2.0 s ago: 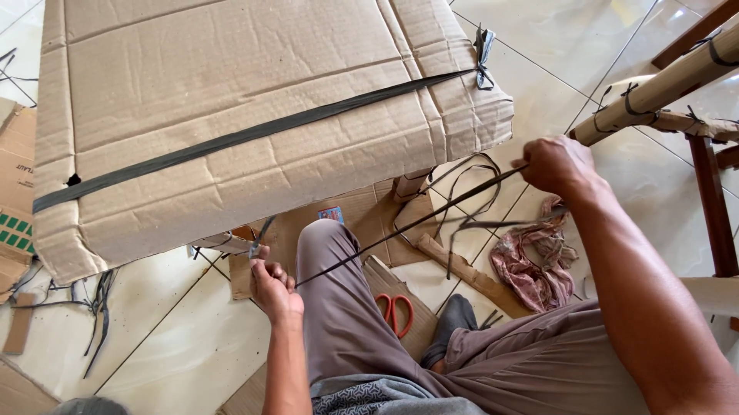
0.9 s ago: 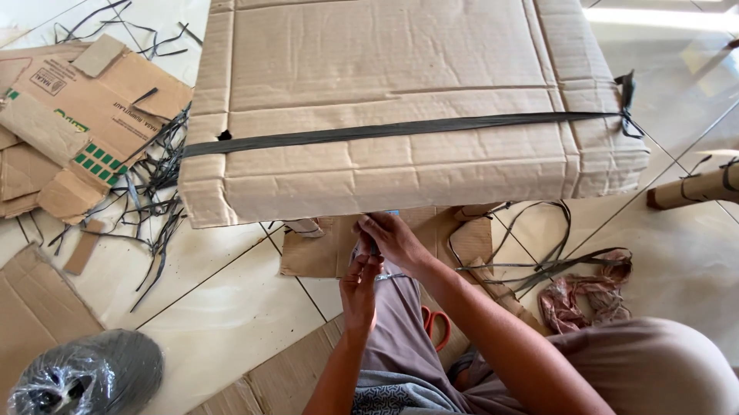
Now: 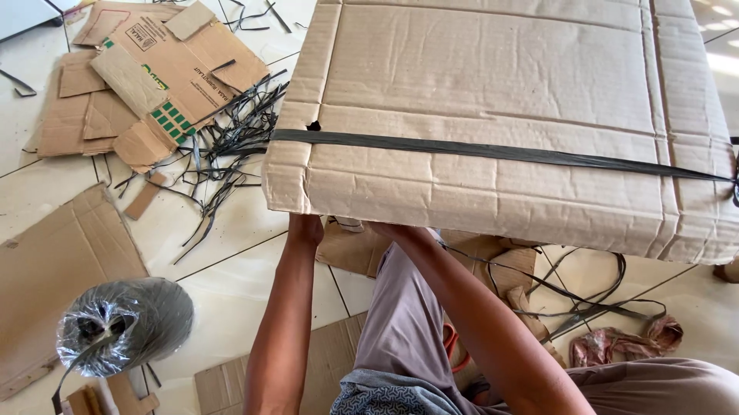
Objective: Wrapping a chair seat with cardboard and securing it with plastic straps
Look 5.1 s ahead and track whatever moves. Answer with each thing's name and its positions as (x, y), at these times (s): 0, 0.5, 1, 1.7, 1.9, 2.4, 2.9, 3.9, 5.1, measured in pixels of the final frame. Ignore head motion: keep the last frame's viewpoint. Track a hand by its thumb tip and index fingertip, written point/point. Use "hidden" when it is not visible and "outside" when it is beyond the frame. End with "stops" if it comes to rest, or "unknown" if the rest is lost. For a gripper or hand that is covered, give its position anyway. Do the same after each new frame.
black plastic strap: (554, 311) (564, 296) (291, 229) (405, 245) (465, 239) (471, 258) (493, 271) (492, 231) (425, 244)
left hand: (276, 180)/(282, 181) (269, 182)/(277, 186) (223, 248)/(232, 265) (466, 242)/(475, 246) (434, 223)/(441, 231) (343, 224)/(348, 222) (470, 238)/(455, 227) (445, 218)/(455, 224) (482, 248)/(475, 259)
right hand: (394, 222)/(388, 223) (416, 223)/(416, 227) (503, 237)/(508, 256) (479, 246)/(480, 259) (492, 258)/(485, 264) (598, 274)/(587, 276) (590, 264)/(573, 266) (594, 308)/(584, 305) (505, 249)/(510, 267)

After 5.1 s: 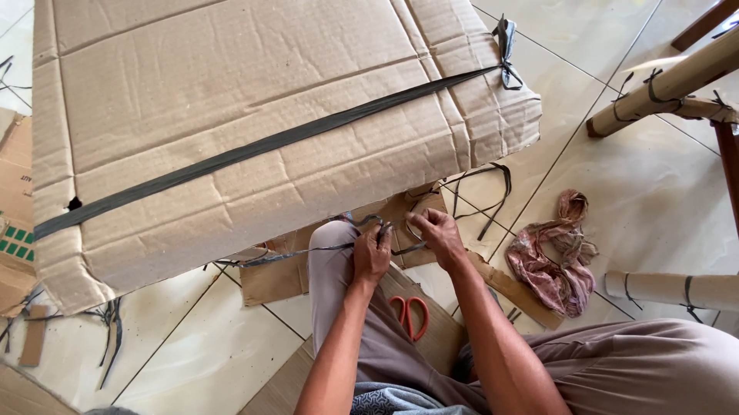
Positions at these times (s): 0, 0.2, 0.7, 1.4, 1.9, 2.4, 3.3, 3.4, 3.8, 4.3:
black plastic strap: (335, 248) (332, 247) (303, 259) (330, 234) (320, 231) (316, 248) (74, 366) (52, 372) outside outside
left hand: (389, 225)/(390, 237) (368, 218)/(379, 234) (332, 213)/(350, 218) (397, 171)/(396, 166) (379, 174)/(375, 168) (360, 189)/(354, 182) (114, 313)/(132, 292) (88, 314)/(104, 290) (2, 220)/outside (107, 37)/(114, 63)
right hand: (407, 216)/(419, 230) (417, 229)/(426, 237) (450, 213)/(462, 207) (459, 153)/(449, 158) (460, 149)/(453, 148) (465, 151)/(463, 150) (576, 72)/(571, 67) (567, 44)/(551, 46) outside outside

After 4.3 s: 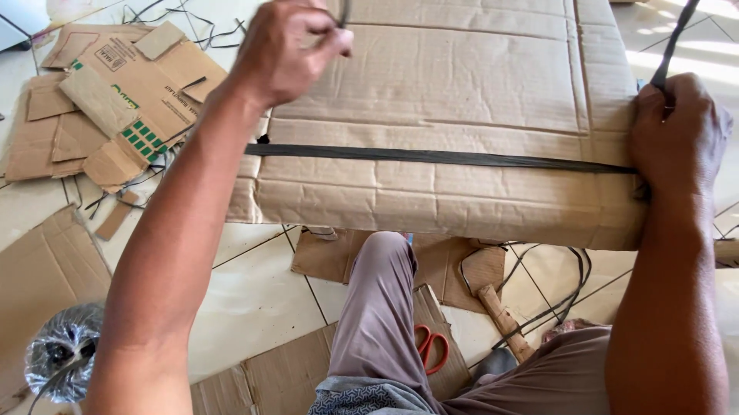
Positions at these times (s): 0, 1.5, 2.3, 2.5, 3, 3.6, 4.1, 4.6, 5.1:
black plastic strap: (672, 46) (448, 77) (460, 78) (465, 77) (474, 62) (478, 55) (472, 66) (477, 65) (455, 71)
left hand: (349, 33)/(339, 52) (667, 82)/(656, 83) (652, 90)/(646, 94) (668, 80)/(655, 91) (664, 70)/(675, 67) (682, 68)/(719, 52) (656, 80)/(717, 55) (712, 69)/(712, 77) (688, 82)/(672, 82)
right hand: (660, 93)/(659, 103) (734, 95)/(715, 101) (685, 78)/(684, 85) (687, 74)/(688, 79) (684, 85)/(679, 86) (689, 85)/(658, 103) (713, 66)/(686, 86) (719, 69)/(687, 84) (724, 91)/(720, 87)

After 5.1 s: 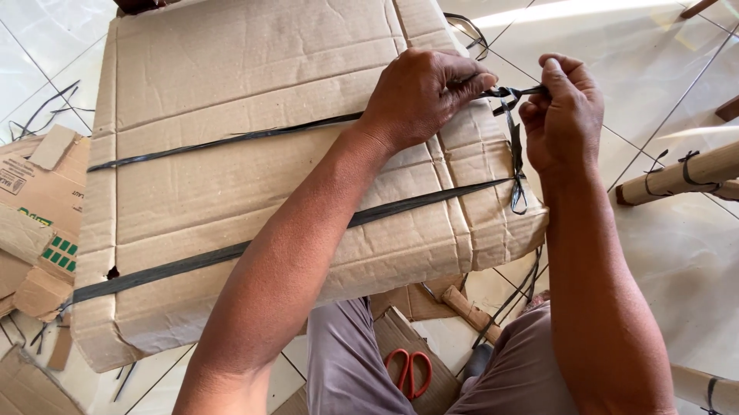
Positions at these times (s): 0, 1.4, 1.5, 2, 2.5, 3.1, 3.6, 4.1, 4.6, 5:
black plastic strap: (289, 128) (293, 133) (296, 136) (301, 132) (296, 134) (296, 135) (291, 134) (263, 139) (291, 123) (289, 118)
left hand: (493, 82)/(485, 81) (498, 59)/(506, 73) (498, 57)/(502, 71) (506, 59)/(510, 58) (511, 65)/(503, 73) (500, 57)/(508, 62) (494, 55)/(492, 57) (414, 133)/(406, 125) (75, 189)/(69, 171) (90, 191)/(79, 171)
right hand: (552, 62)/(549, 58) (519, 92)/(519, 95) (530, 87)/(525, 91) (506, 104)/(504, 139) (544, 62)/(523, 68) (555, 43)/(533, 42) (496, 75)/(494, 83) (453, 96)/(453, 98) (484, 70)/(475, 73) (487, 66)/(484, 60)

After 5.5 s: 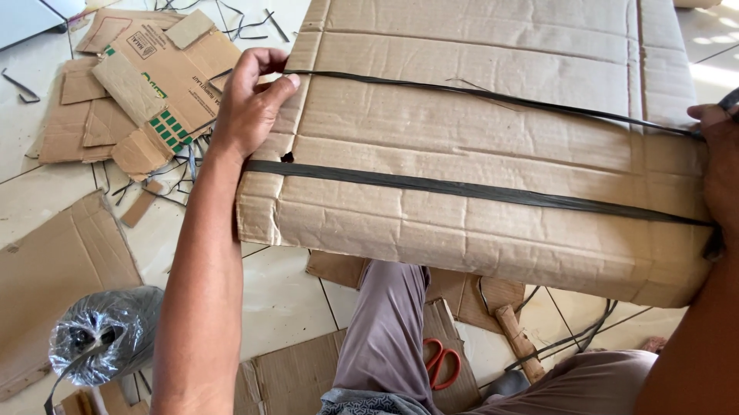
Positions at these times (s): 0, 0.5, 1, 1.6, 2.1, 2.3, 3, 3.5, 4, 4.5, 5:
black plastic strap: (491, 96) (505, 103) (496, 113) (491, 112) (476, 100) (483, 98) (496, 101) (504, 100) (489, 99) (466, 96) (460, 97)
left hand: (295, 82)/(289, 60) (418, 72)/(427, 47) (722, 131)/(714, 134) outside/(736, 147) outside outside/(726, 134) outside/(707, 136) outside/(719, 138) outside/(715, 136) outside/(738, 137) (688, 134)/(696, 129)
right hand: (711, 120)/(688, 115) (736, 109)/(724, 106) outside outside outside outside (721, 141)/(694, 132) outside outside/(738, 110) (681, 117)/(670, 119) (673, 122)/(665, 115)

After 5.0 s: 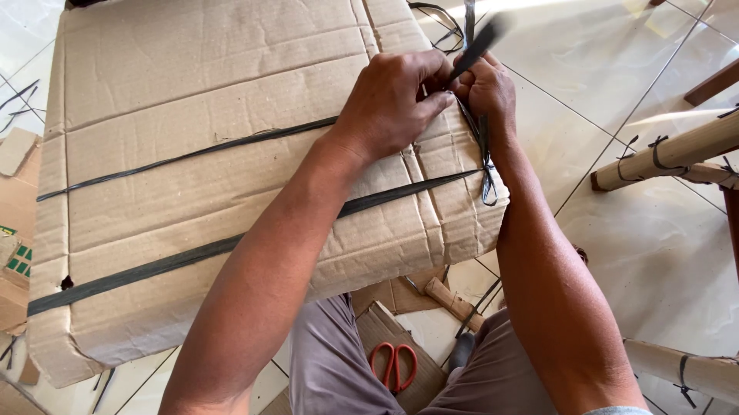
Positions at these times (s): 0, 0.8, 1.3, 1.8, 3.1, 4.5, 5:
left hand: (446, 96)/(446, 90) (443, 78)/(446, 82) (447, 76)/(448, 79) (450, 81)/(449, 81) (446, 82)/(451, 80) (446, 95)/(439, 98) (442, 91)/(424, 114)
right hand: (469, 69)/(459, 66) (476, 104)/(473, 92) (462, 102)/(469, 91) (463, 74)/(471, 69) (473, 81)/(456, 85) (495, 78)/(494, 82) (508, 64)/(498, 81)

